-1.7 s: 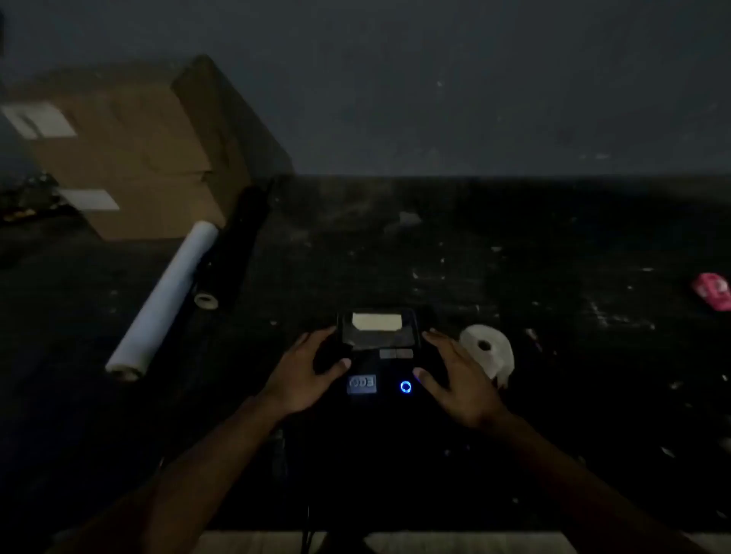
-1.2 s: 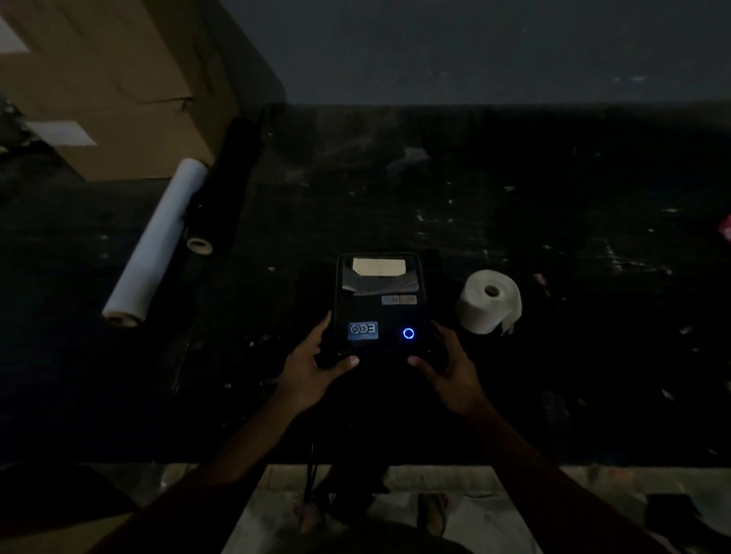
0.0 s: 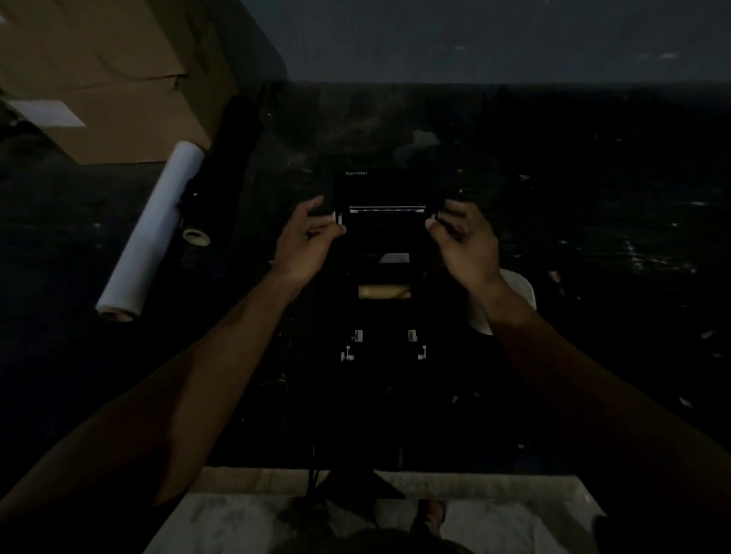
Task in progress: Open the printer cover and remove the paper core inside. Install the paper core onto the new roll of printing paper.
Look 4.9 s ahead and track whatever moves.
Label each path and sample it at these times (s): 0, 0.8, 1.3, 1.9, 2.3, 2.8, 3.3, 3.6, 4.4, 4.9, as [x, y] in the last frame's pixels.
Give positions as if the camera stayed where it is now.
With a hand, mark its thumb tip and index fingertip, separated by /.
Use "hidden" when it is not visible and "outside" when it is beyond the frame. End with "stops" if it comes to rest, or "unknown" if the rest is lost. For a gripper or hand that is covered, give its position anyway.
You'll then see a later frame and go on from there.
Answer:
brown cardboard core: [385, 292] [382, 285] [399, 324] [453, 353] [480, 363] [482, 352] [495, 389] [506, 383] stops
black plastic spindle: hidden [409, 288] [429, 325] [491, 364] [516, 377] [585, 392] hidden hidden hidden hidden
left hand: [345, 227]/[324, 203] [357, 295]/[354, 281] [371, 322]/[366, 312] [420, 340]/[415, 331] [453, 345]/[447, 336] [464, 330]/[453, 319] [495, 365]/[485, 355] [519, 344]/[497, 333] [524, 323]/[506, 299] [519, 295]/[498, 296]
right hand: [428, 222]/[441, 208] [413, 295]/[416, 288] [433, 321]/[444, 326] [521, 388]/[527, 389] [519, 373]/[517, 368] [634, 424]/[622, 413] [562, 403]/[565, 394] [555, 403]/[558, 396] [555, 401]/[560, 393] [570, 382]/[587, 373]

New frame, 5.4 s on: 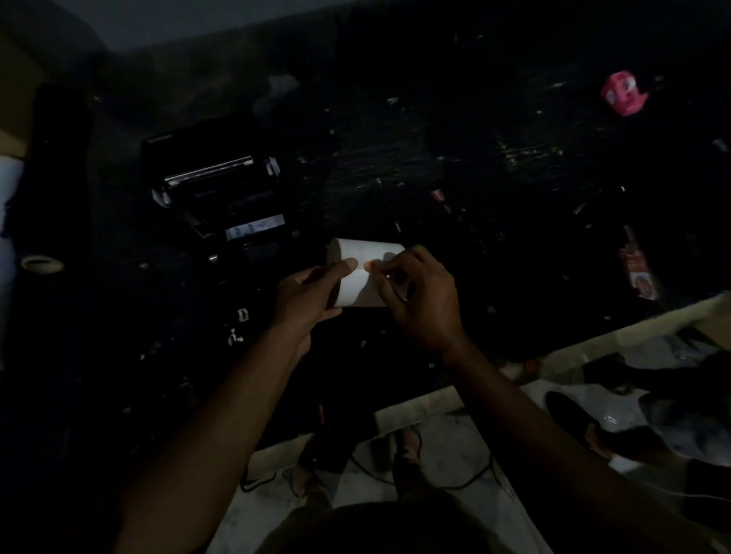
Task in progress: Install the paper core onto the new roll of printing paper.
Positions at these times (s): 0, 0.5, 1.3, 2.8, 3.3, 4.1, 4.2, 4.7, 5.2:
white printing paper roll: [365, 273] [328, 280] [313, 285] [293, 316] [298, 313] [290, 303] [292, 304] [324, 291] [391, 261]
black plastic spindle: hidden hidden hidden [335, 305] [341, 302] [342, 294] [343, 295] [342, 273] [341, 252]
black plastic roll guide: hidden hidden hidden hidden [454, 310] [332, 283] [332, 285] hidden hidden
small orange sticker: [370, 266] [382, 285] [402, 316] stops
left hand: [351, 260]/[345, 267] [301, 272]/[297, 276] [277, 284]/[283, 283] [254, 317]/[266, 313] [256, 313]/[268, 306] [251, 301]/[266, 298] [249, 304]/[265, 299] [293, 285]/[290, 298] [364, 245]/[353, 253]
right hand: [380, 276]/[379, 265] [408, 308]/[410, 305] [451, 299]/[456, 291] [426, 316]/[437, 305] [441, 303]/[452, 295] [345, 312]/[344, 288] [342, 314]/[344, 288] [368, 280]/[365, 293] [416, 253]/[408, 264]

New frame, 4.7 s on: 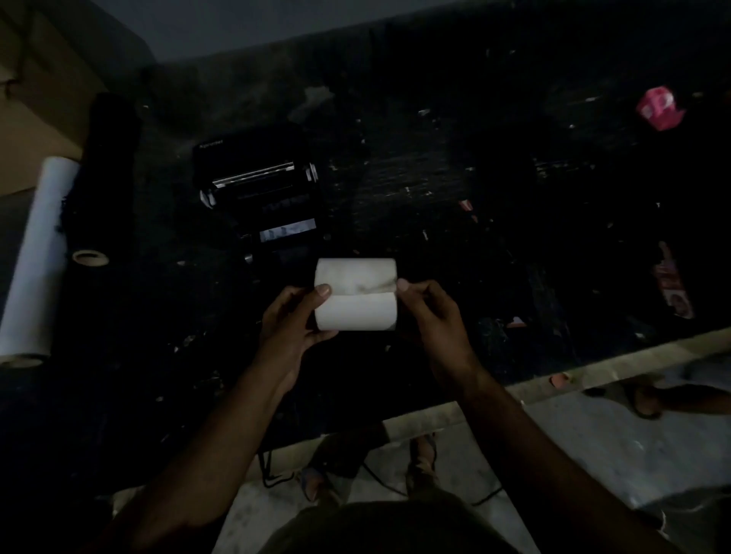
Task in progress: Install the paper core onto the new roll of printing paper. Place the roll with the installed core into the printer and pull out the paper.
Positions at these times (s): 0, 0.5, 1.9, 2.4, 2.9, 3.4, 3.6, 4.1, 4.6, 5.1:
white printing paper roll: [356, 294] [422, 267] [528, 301] [523, 309] [480, 309] [416, 307] [397, 309] [303, 323] [283, 260] [287, 257]
black plastic spindle: [374, 276] [373, 256] [492, 283] [488, 289] [440, 296] [366, 301] [350, 308] hidden hidden hidden
black plastic roll guide: hidden hidden hidden [399, 317] [380, 281] [372, 292] [357, 299] hidden hidden hidden
left hand: [328, 287]/[324, 298] [397, 250]/[385, 258] [388, 333]/[394, 314] [396, 335]/[396, 306] [379, 303]/[375, 286] [365, 314]/[363, 282] [345, 319]/[353, 298] [274, 340]/[276, 326] [263, 279]/[246, 265] [268, 269]/[256, 257]
right hand: [399, 284]/[395, 297] [447, 260]/[437, 271] [568, 308]/[540, 303] [567, 313]/[541, 311] [519, 309]/[494, 307] [443, 305]/[432, 307] [423, 305]/[427, 316] [317, 322]/[343, 314] [297, 256]/[310, 246] [301, 258]/[319, 246]

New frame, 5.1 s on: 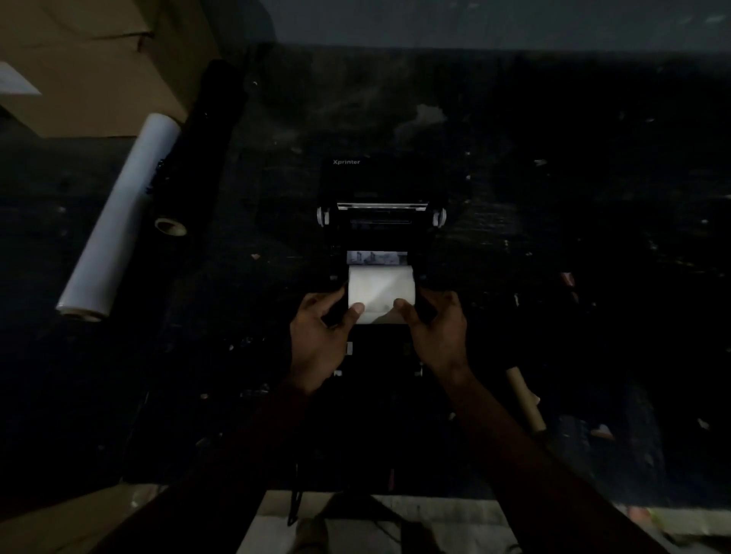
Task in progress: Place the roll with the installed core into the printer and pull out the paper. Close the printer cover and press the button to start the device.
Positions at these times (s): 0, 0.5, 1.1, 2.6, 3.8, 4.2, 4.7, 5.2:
black label printer with hinged cover: [382, 208] [382, 208] [382, 208] [382, 208] [382, 208] [382, 208] [382, 210] [379, 256]
white printing paper roll: [380, 295] [380, 299] [381, 300] [380, 302] [380, 306] [380, 309] [380, 323] [380, 323]
left hand: [360, 305]/[348, 285] [357, 313]/[348, 304] [356, 311]/[347, 315] [356, 334]/[348, 330] [357, 376]/[362, 373] [355, 400]/[360, 397] [306, 215]/[309, 213] [323, 246]/[322, 247]
right hand: [397, 301]/[414, 291] [410, 310]/[413, 304] [408, 316]/[416, 322] [409, 333]/[417, 328] [398, 382]/[401, 381] [399, 406]/[402, 397] [450, 199]/[454, 209] [437, 241]/[448, 267]

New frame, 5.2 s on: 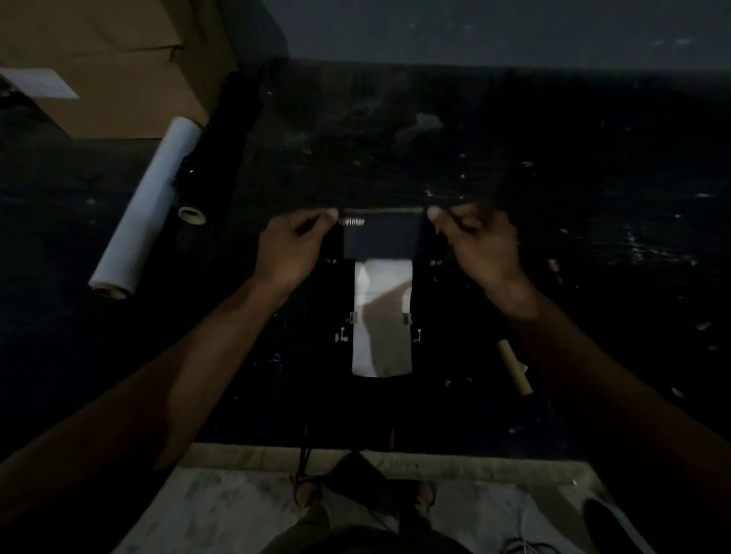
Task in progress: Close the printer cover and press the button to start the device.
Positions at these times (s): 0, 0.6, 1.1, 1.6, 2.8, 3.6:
black label printer with hinged cover: [383, 226] [381, 284] [381, 288] stops
left hand: [336, 214]/[334, 218] [341, 338]/[327, 314] [343, 338]/[329, 320] stops
right hand: [432, 210]/[442, 235] [418, 338]/[438, 306] [417, 341]/[438, 312] stops

